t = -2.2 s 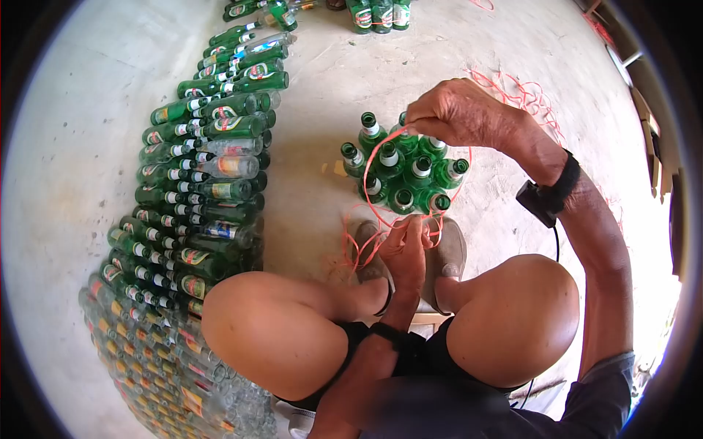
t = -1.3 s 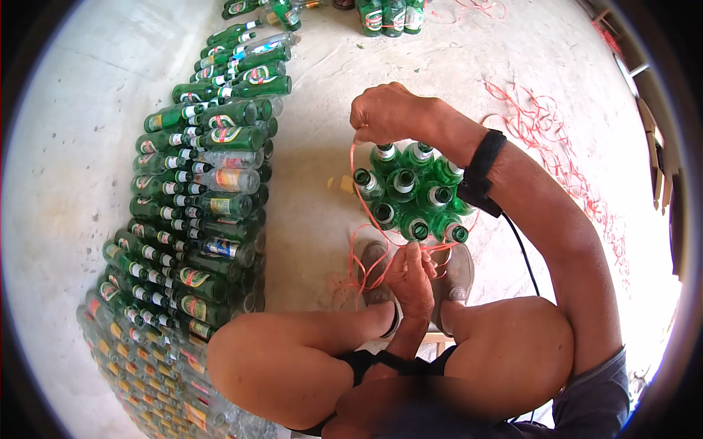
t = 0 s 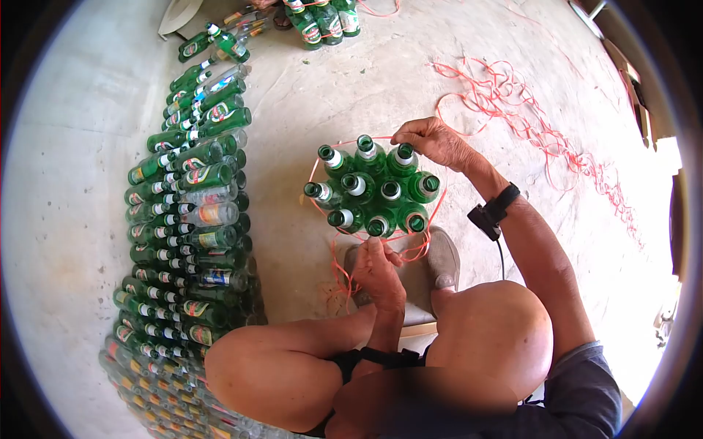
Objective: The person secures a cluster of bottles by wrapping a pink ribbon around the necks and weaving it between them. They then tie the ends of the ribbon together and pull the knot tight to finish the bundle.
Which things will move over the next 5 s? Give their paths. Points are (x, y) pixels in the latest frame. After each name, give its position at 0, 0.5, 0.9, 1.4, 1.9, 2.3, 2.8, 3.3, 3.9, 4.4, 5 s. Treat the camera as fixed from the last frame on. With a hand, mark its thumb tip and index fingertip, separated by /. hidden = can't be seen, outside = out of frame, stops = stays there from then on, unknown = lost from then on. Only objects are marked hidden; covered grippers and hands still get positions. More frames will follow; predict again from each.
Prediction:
pink ribbon: (379, 238) (386, 237) (389, 233) (389, 232) (389, 235) (396, 237) stops
left hand: (372, 239)/(384, 246) (371, 239)/(383, 241) (376, 240)/(388, 240) (422, 238)/(409, 223) (430, 223)/(414, 209) (438, 217)/(418, 212) stops
right hand: (399, 138)/(394, 145) (412, 144)/(404, 150) (420, 152)/(414, 153) (423, 154)/(418, 157) (434, 157)/(427, 161) (430, 161)/(426, 164) (432, 165)/(428, 168) (432, 168)/(428, 171) (435, 171)/(432, 174) (437, 176)/(433, 177) (450, 193)/(446, 188)

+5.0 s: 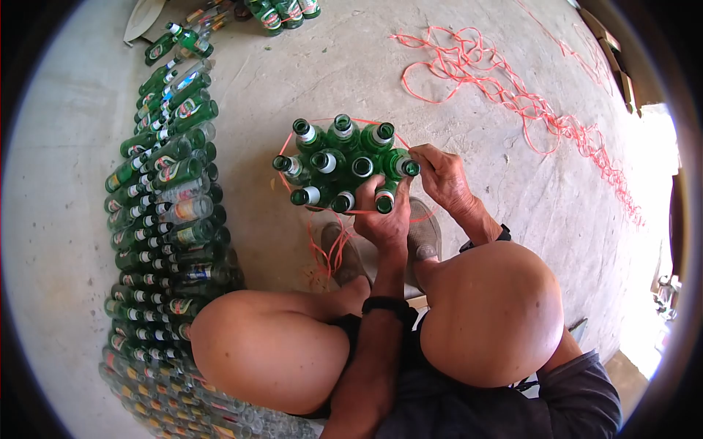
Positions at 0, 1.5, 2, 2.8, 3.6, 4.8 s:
pink ribbon: (367, 212) (366, 211) (364, 211) (352, 204) (363, 205) (368, 206)
left hand: (407, 178)/(382, 180) (407, 180)/(382, 183) (405, 181)/(378, 181) (409, 188)/(391, 185) (399, 192)/(384, 192) (398, 188)/(388, 188)
right hand: (417, 158)/(413, 153) (425, 217)/(426, 212) (413, 230)/(412, 224) (383, 220)/(384, 217) (372, 197)/(370, 198) (385, 184)/(389, 180)

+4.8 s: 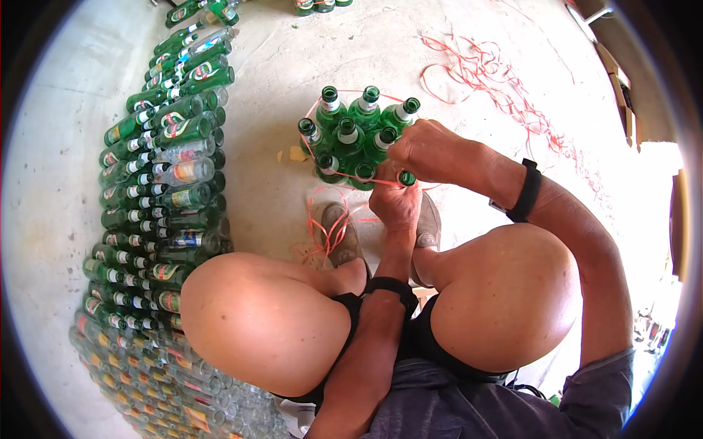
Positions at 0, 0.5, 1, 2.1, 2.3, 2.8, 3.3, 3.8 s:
left hand: (413, 171)/(404, 169) (408, 169)/(406, 171) (414, 170)/(405, 162) (410, 186)/(397, 165) (394, 195)/(389, 190) (406, 194)/(413, 194) (402, 190)/(404, 196) (392, 190)/(389, 191)
right hand: (406, 161)/(410, 159) (423, 171)/(423, 165) (429, 186)/(429, 181) (422, 198)/(419, 195) (422, 203)/(419, 201) (416, 220)/(412, 220) (413, 190)/(409, 172) (408, 188)/(407, 174)

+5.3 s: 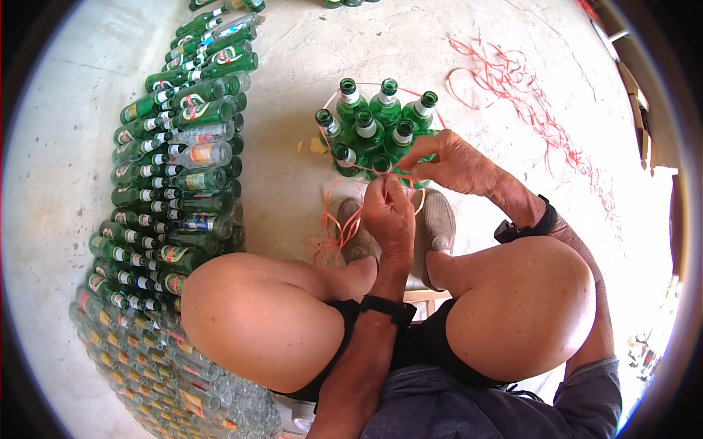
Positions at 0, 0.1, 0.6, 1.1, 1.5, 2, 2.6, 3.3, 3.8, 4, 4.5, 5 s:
pink ribbon: (392, 175) (393, 174) (393, 172) (402, 167) (407, 164) (411, 162) (415, 159) (415, 158) (414, 154) (414, 152) (412, 143) (411, 142)
left hand: (391, 176)/(391, 180) (391, 175)/(391, 180) (399, 172)/(401, 178) (403, 171)/(412, 175) (401, 165)/(416, 171) (400, 163)/(414, 168) (403, 161)/(418, 168) (407, 164)/(418, 170) (410, 164)/(418, 162) (413, 165)/(418, 168) (409, 151)/(420, 176) (410, 150)/(420, 168)
right hand: (417, 174)/(403, 170) (417, 173)/(402, 167) (406, 168)/(397, 166) (417, 154)/(404, 157) (424, 159)/(419, 154) (420, 152)/(424, 150) (420, 147)/(419, 143) (409, 120)/(412, 119) (406, 110)/(405, 110) (409, 112)/(411, 115) stops

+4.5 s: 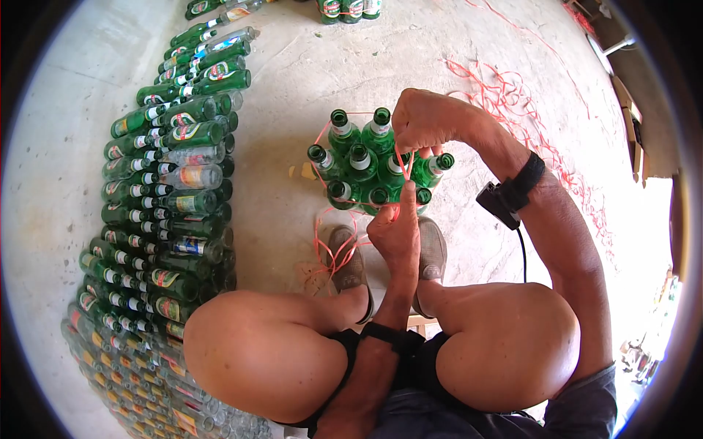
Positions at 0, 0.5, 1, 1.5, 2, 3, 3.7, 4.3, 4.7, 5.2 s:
pink ribbon: (408, 180) (407, 179) (405, 180) (403, 182) (405, 207) (396, 219) (400, 220) (405, 214) (402, 217) (401, 220)
left hand: (404, 187)/(414, 211) (405, 186)/(415, 204) (404, 188)/(416, 208) (403, 187)/(415, 196) (402, 213)/(412, 244) (394, 225)/(404, 243) (397, 228)/(398, 238) (404, 232)/(406, 234) (393, 224)/(395, 233) (393, 229)/(392, 240)
right hand: (403, 148)/(412, 149) (408, 149)/(409, 149) (408, 146)/(409, 147) (396, 148)/(409, 147) (398, 145)/(407, 150) (410, 224)/(399, 183) (411, 221)/(401, 194) (413, 213)/(406, 182) (413, 223)/(403, 185) (410, 221)/(402, 188)

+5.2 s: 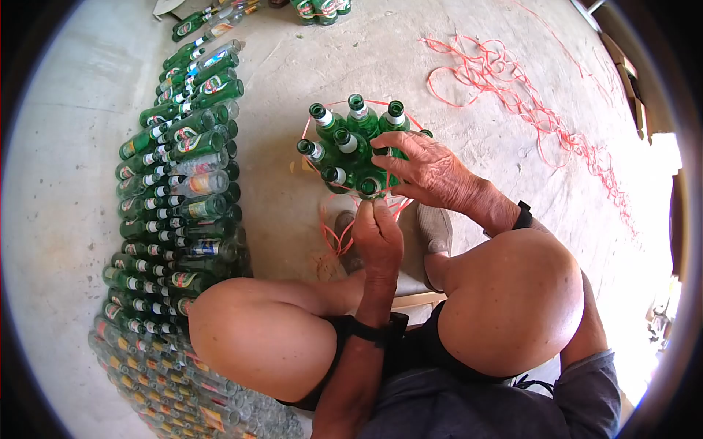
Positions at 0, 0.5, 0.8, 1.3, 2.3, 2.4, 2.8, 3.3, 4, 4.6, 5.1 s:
left hand: (381, 202)/(383, 213) (383, 207)/(384, 217) (383, 210)/(385, 222) (386, 202)/(383, 219) (356, 162)/(351, 177) (358, 164)/(354, 175) (354, 173)/(353, 177) (348, 187)/(346, 194) (348, 191)/(343, 208) (348, 192)/(347, 209) (350, 192)/(351, 209)
right hand: (396, 192)/(381, 160) (395, 192)/(382, 165) (395, 194)/(385, 170) (398, 193)/(385, 167) (395, 181)/(397, 172) (395, 180)/(397, 172) (395, 179)/(394, 171) (395, 179)/(395, 172) (400, 184)/(390, 169) (400, 184)/(371, 151) (404, 185)/(372, 152)

